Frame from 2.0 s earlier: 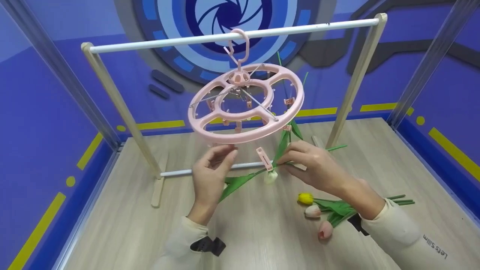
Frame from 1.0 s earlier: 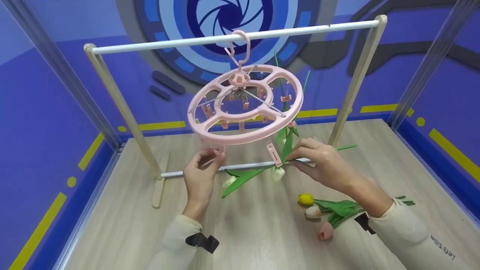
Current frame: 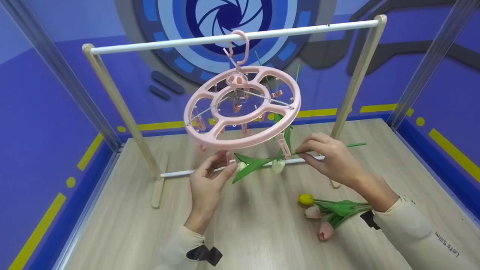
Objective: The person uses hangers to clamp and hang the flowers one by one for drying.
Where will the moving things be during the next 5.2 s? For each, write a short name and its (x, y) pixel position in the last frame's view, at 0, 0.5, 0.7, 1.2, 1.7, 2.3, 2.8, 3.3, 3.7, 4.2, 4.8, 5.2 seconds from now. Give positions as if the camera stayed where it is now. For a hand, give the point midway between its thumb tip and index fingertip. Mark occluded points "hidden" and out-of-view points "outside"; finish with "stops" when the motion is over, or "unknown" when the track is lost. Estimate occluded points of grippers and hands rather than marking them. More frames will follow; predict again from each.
white tulip: (277, 158) (283, 151) (287, 148) stops
cream and pale pink tulip: (346, 208) (346, 208) (346, 208) (346, 208) (346, 208) (346, 208) (346, 208) (346, 206) (346, 206) (344, 198) (329, 189) (315, 183)
left hand: (234, 161) (253, 167) (258, 167) (262, 167) (260, 167) (256, 167) (255, 167) (255, 167) (253, 166) (254, 167) (256, 166) (259, 166)
right hand: (301, 159) (300, 159) (298, 161) (312, 166) (333, 171) (348, 184) (357, 198) (363, 207) (364, 207) (364, 198) (347, 190) (332, 184)

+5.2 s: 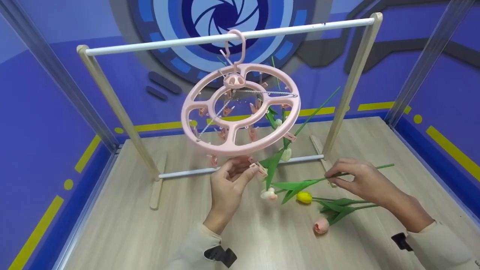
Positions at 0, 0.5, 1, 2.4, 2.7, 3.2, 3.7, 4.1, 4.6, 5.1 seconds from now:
cream and pale pink tulip: (312, 182) (294, 179) (279, 179) (264, 179) (266, 179) (266, 178) (272, 176) (275, 174) (275, 172) (276, 168)
left hand: (257, 166) (259, 166) (262, 167) (263, 166) (263, 165) (243, 163) (222, 164) (229, 164) (230, 167) (239, 171)
right hand: (330, 183) (312, 179) (295, 177) (279, 178) (281, 180) (282, 178) (289, 175) (292, 173) (294, 172) (295, 169)

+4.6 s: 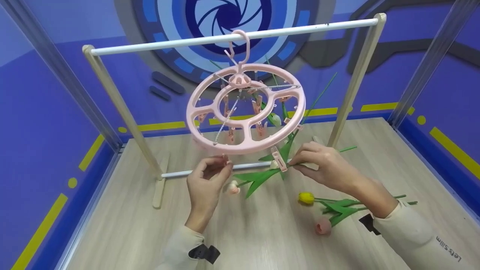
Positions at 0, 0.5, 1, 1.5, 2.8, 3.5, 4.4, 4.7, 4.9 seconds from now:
cream and pale pink tulip: (275, 171) (277, 167) (284, 155) (289, 149) (288, 154) stops
yellow tulip: (343, 202) (343, 202) (343, 202) (343, 202) (343, 202) (344, 202) (341, 196) (336, 189) (330, 189)
left hand: (231, 165) (240, 170) (255, 174) (264, 174) (259, 174) stops
right hand: (294, 171) (296, 168) (298, 165) (310, 170) (353, 188) (363, 204) (366, 200) (362, 194) (355, 191)

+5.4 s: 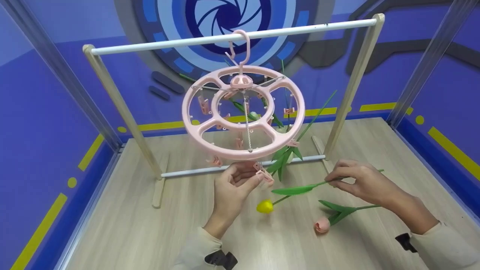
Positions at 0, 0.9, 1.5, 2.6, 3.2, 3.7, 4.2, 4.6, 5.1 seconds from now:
yellow tulip: (305, 188) (271, 186) (268, 183) (267, 182) (267, 180) (267, 179) (268, 171) (278, 163) (280, 158)
left hand: (262, 173) (267, 173) (269, 173) (237, 167) (221, 163) (227, 167) (228, 164) (242, 170) (249, 171)
right hand: (330, 187) (296, 180) (288, 180) (288, 179) (291, 177) (292, 177) (294, 172) (298, 164) (311, 169)

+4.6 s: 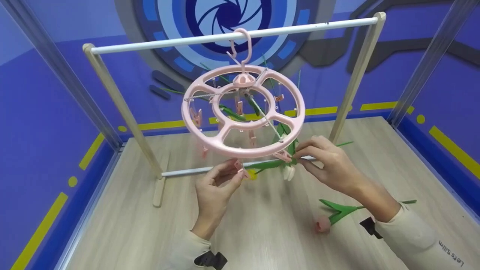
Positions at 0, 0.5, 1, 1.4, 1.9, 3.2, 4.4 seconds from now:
pink tulip: (354, 208) (354, 208) (354, 208) (354, 208) (354, 208) (356, 210) (321, 193)
left hand: (243, 169) (250, 170) (253, 171) (252, 171) (251, 171) (250, 171) (255, 170)
right hand: (299, 164) (312, 168) (338, 172) (348, 178) (357, 188) (374, 213) (340, 193)

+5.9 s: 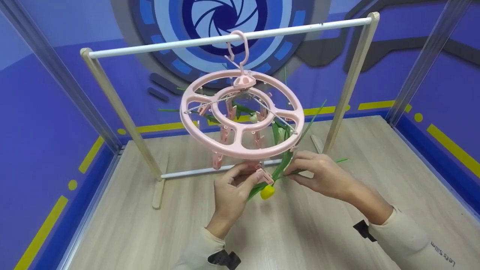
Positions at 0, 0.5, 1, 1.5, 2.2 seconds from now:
pink tulip: (275, 178) (271, 178) (270, 178) (264, 173) (255, 161)
left hand: (263, 171) (262, 171) (260, 171) (251, 168) (237, 166)
right hand: (289, 179) (285, 179) (283, 180) (299, 169) (325, 161)

